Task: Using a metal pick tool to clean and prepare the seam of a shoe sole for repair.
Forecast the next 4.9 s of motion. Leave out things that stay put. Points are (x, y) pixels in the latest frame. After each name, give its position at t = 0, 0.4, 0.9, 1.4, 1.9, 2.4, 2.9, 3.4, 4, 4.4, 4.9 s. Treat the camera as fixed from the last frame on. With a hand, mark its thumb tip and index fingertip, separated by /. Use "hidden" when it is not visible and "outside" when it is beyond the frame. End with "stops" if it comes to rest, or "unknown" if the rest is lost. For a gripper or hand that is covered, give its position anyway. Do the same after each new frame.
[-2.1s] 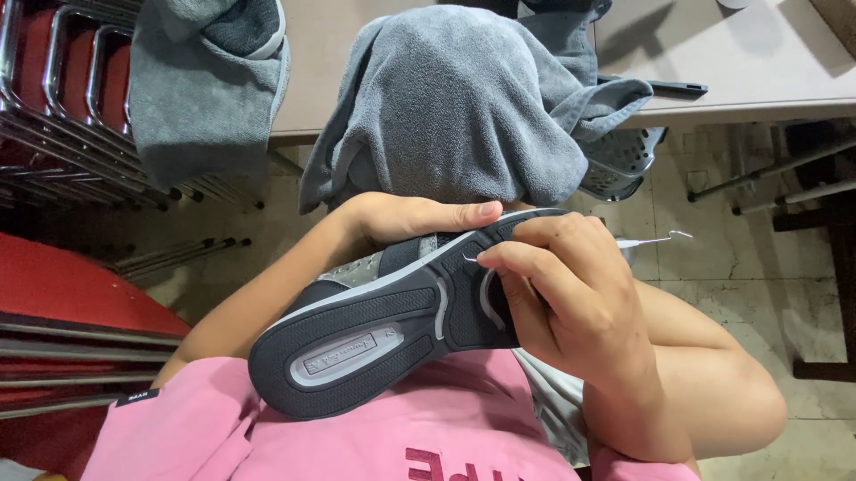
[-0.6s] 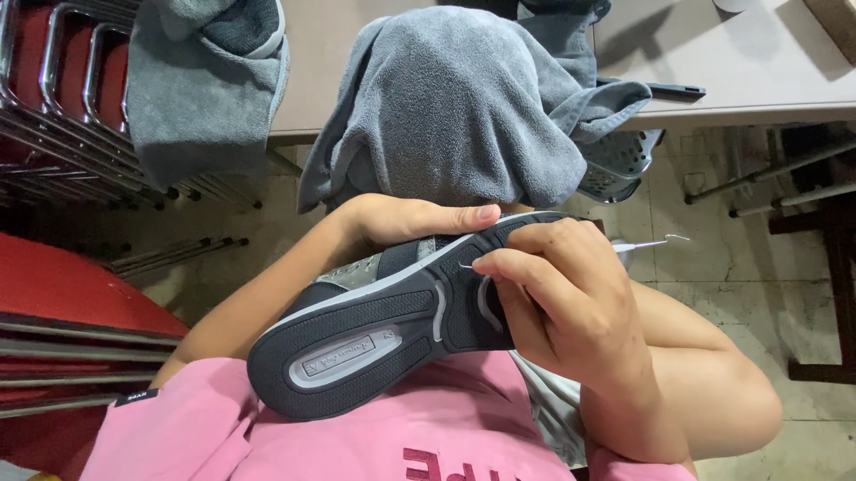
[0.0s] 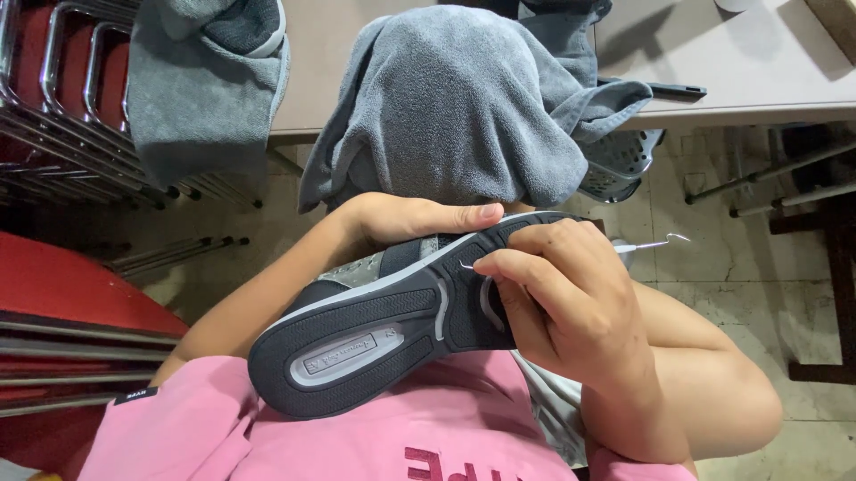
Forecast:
double-ended metal pick: (575, 253) (576, 253) (574, 254) (581, 255) (646, 245) (640, 244) (633, 245) stops
right hand: (499, 274)/(483, 264) (499, 277)/(483, 264) (497, 275)/(481, 265) (509, 270)/(495, 257) (570, 242)/(571, 228) (561, 253)/(551, 236) (555, 252)/(545, 235) stops

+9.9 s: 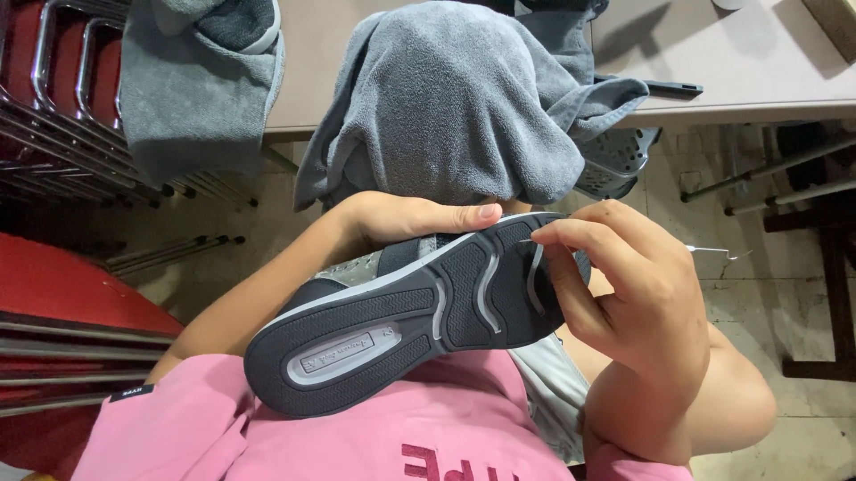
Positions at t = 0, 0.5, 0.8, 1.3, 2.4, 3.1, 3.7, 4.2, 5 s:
right hand: (552, 253)/(543, 236) (554, 253)/(544, 237) (552, 255)/(542, 238) (556, 267)/(542, 250) stops

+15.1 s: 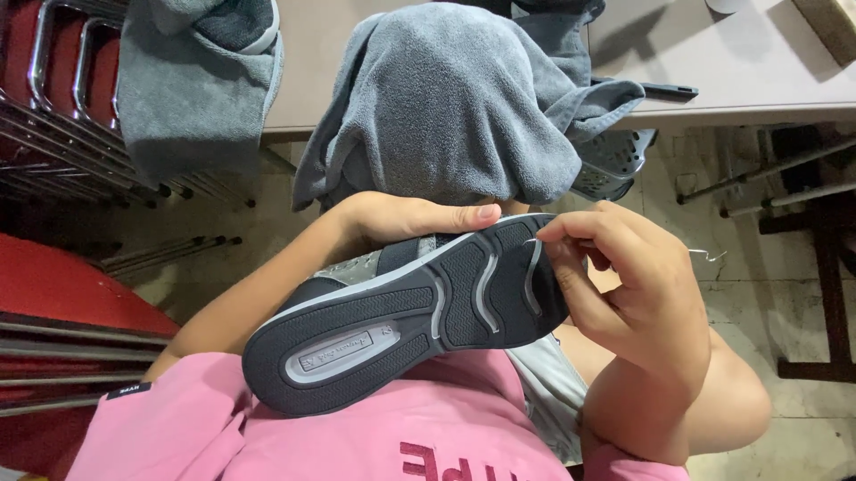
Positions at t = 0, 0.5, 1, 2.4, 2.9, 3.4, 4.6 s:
right hand: (562, 259)/(550, 243) (551, 256)/(544, 240) (547, 255)/(542, 242) (550, 261)/(541, 245) (549, 264)/(537, 250) (553, 274)/(533, 256) (549, 268)/(536, 254)

